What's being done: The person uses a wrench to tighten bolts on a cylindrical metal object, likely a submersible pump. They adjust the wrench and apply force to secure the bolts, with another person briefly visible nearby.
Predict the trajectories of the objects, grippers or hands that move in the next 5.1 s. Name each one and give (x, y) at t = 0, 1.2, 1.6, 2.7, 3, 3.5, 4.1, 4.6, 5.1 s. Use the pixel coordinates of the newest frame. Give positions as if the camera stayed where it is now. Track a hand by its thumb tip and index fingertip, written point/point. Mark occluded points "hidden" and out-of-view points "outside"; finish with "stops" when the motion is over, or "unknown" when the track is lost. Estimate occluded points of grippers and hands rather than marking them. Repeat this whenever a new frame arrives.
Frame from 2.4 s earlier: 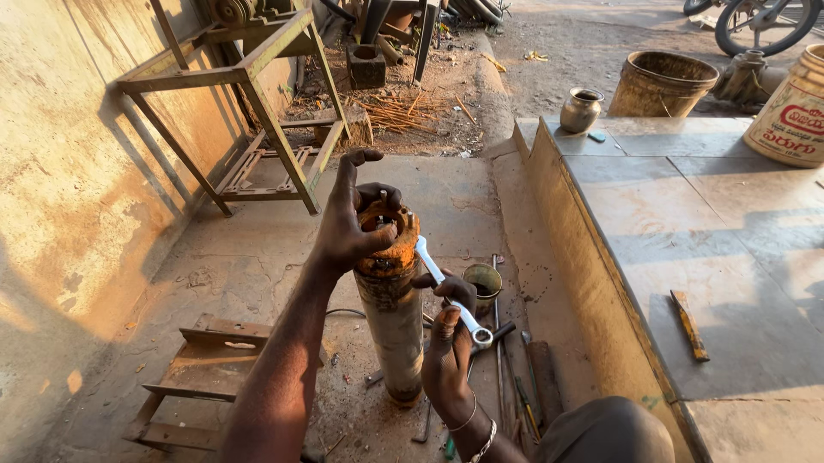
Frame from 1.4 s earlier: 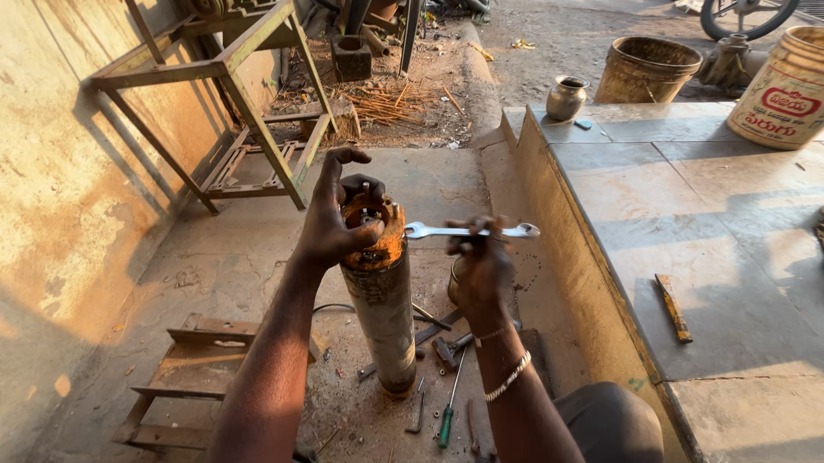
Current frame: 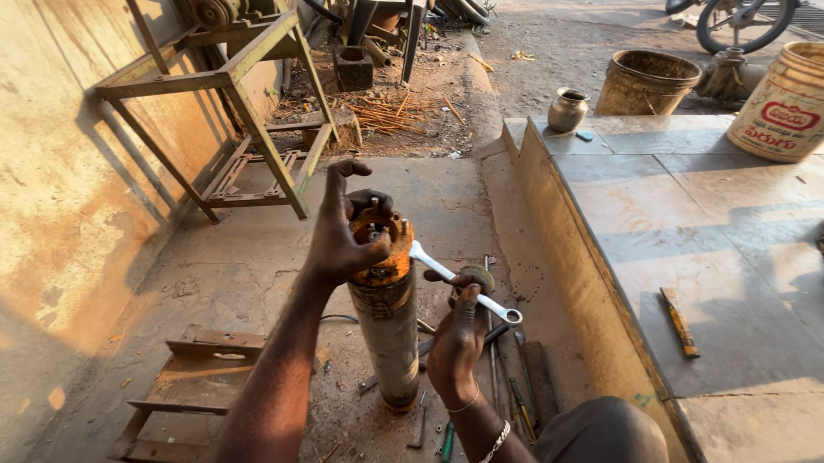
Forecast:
silver combination wrench: (465, 284) (479, 230) (473, 247) (476, 261) (459, 244) (457, 261) (469, 262) (474, 254) (468, 259)
rusty cylindrical submersible pump: (389, 315) (394, 290) (393, 280) (385, 287) stops
left hand: (385, 237)/(363, 174) (390, 214)/(389, 208) (385, 215)/(391, 208) (370, 217)/(373, 206) stops
right hand: (475, 284)/(455, 284) (504, 221)/(477, 228) (471, 238)/(443, 238) (487, 253)/(454, 256) (468, 229)/(433, 231) (474, 235)/(445, 240) (486, 262)/(460, 262) (496, 256)/(465, 256) (482, 254)/(452, 250)

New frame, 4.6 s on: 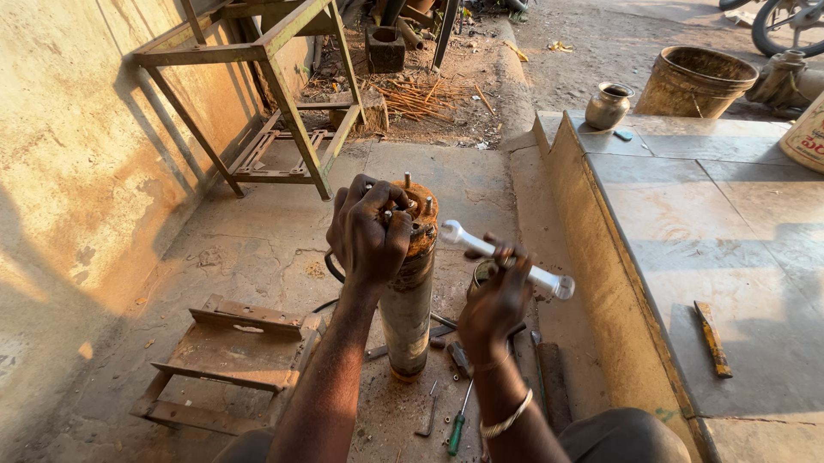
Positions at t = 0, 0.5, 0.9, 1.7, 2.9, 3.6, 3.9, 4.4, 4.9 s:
silver combination wrench: (506, 260) (501, 265) (487, 218) (477, 277) (498, 274) (486, 227) (485, 227) (452, 284) (497, 241)
left hand: (400, 217)/(402, 205) (398, 215)/(403, 204) (399, 214)/(405, 205) (397, 217)/(400, 210) (402, 215)/(407, 206) (445, 207)/(411, 208) (446, 208)/(407, 212) (451, 207)/(401, 216) (449, 209)/(397, 222)
right hand: (529, 264)/(496, 261) (518, 262)/(484, 255) (502, 211)/(482, 220) (487, 280)/(468, 266) (501, 272)/(484, 267) (495, 216)/(478, 230) (564, 202)/(538, 219) (502, 335)/(464, 348) (580, 227)/(556, 259)

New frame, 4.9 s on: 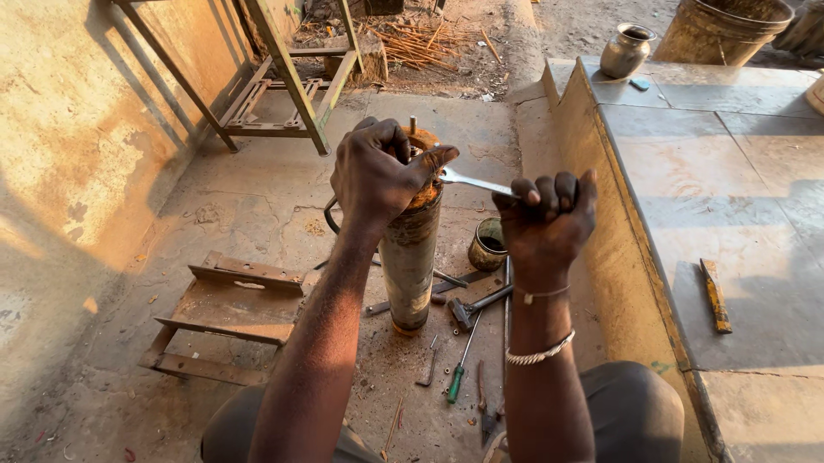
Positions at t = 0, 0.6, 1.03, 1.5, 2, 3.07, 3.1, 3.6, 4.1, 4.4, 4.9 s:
silver combination wrench: (505, 192) (468, 223) (511, 198) (502, 192) (539, 204) (466, 229) (469, 230) (504, 200) (499, 193) (464, 231) (512, 215)
left hand: (455, 154)/(400, 168) (454, 153)/(400, 158) (459, 157)/(398, 169) (459, 156)/(403, 165) (461, 158)/(401, 167) (451, 156)/(395, 156) (451, 155)/(395, 157) (458, 161)/(392, 166) (455, 160)/(398, 154) (446, 156)/(398, 143) (463, 162)/(396, 162)
right hand: (594, 176)/(566, 210) (555, 249)/(503, 279) (609, 207)/(567, 240) (583, 172)/(559, 214) (642, 228)/(589, 256) (537, 280)/(489, 294) (533, 284)/(487, 297) (596, 191)/(566, 228) (584, 168)/(564, 212) (527, 277)/(484, 298) (609, 224)/(565, 259)

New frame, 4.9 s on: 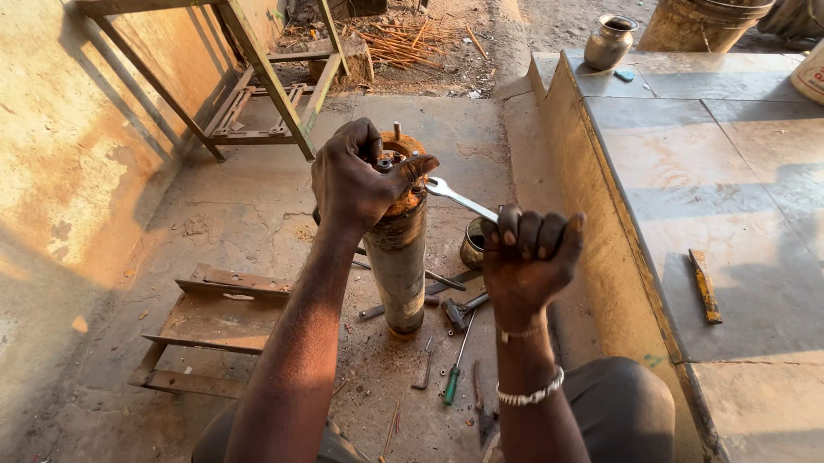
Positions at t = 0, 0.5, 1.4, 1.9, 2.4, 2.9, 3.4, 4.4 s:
silver combination wrench: (489, 215) (486, 192) (430, 259) (497, 231) (479, 206) (425, 238) (453, 242) (416, 250)
rusty cylindrical submersible pump: (397, 244) (393, 243) (400, 245) (388, 235) (385, 228) (378, 230) (393, 230) (402, 232)
left hand: (436, 164)/(368, 167) (427, 155)/(371, 160) (436, 161)/(382, 162) (406, 145)/(385, 134) (437, 167)/(386, 163) (420, 165)/(370, 159) (428, 159)/(382, 161) (425, 170)/(382, 167)
right hand: (587, 219)/(545, 257) (583, 164)/(557, 214) (387, 305)/(413, 339) (583, 257)/(571, 273) (596, 198)/(563, 226) (432, 313)/(459, 311) (474, 302)/(497, 321) (360, 301)/(390, 330)

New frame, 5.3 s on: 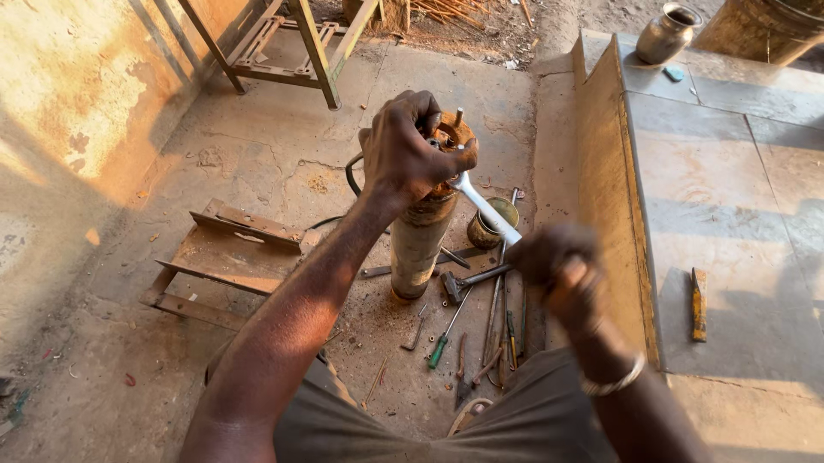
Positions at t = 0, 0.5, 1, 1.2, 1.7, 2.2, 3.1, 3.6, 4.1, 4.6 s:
silver combination wrench: (506, 230) (478, 260) (516, 215) (509, 223) (476, 260) (592, 291) (497, 262) (544, 181) (524, 212) (512, 200)
rusty cylindrical submersible pump: (421, 221) (440, 216) (429, 211) (424, 215) (426, 223) (429, 223) (432, 207) stops
left hand: (466, 144)/(430, 135) (482, 151)/(437, 142) (482, 147)/(434, 140) (472, 148)/(430, 139) (469, 163)/(419, 154) (471, 148)/(451, 142) (468, 153)/(451, 148) (461, 163)/(455, 143) (460, 164)/(450, 148) (476, 169)/(445, 147)
right hand: (557, 281)/(529, 278) (453, 311)/(482, 336) (589, 239)/(583, 256) (557, 271)/(569, 281) (473, 309)/(494, 334) (648, 312)/(612, 319) (533, 212)/(507, 240) (581, 181)/(548, 178) (553, 218)/(521, 197) (526, 170)/(506, 194)

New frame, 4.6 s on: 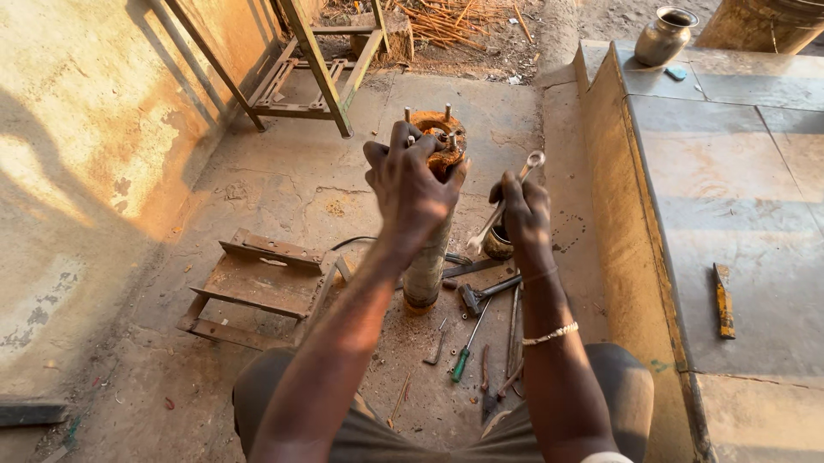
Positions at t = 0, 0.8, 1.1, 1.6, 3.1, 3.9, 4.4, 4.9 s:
silver combination wrench: (505, 203) (506, 159) (504, 210) (509, 191) (517, 207) (521, 222) (499, 217) (506, 217)
rusty cylindrical submersible pump: (429, 219) (426, 220) (423, 219) (424, 221) (424, 230) (429, 234) (430, 235) (433, 227)
left hand: (463, 176)/(432, 158) (447, 183)/(432, 140) (444, 190)/(433, 146) (438, 189)/(434, 156) (440, 189)/(432, 144) (447, 192)/(432, 151) (446, 191)/(431, 140) (454, 199)/(431, 149)
right hand: (515, 173)/(499, 198) (534, 150)/(509, 155) (509, 188)/(481, 186) (508, 178)/(481, 177) (526, 186)/(510, 182) (536, 190)/(514, 195) (514, 208)/(488, 206) (509, 205)/(487, 202)

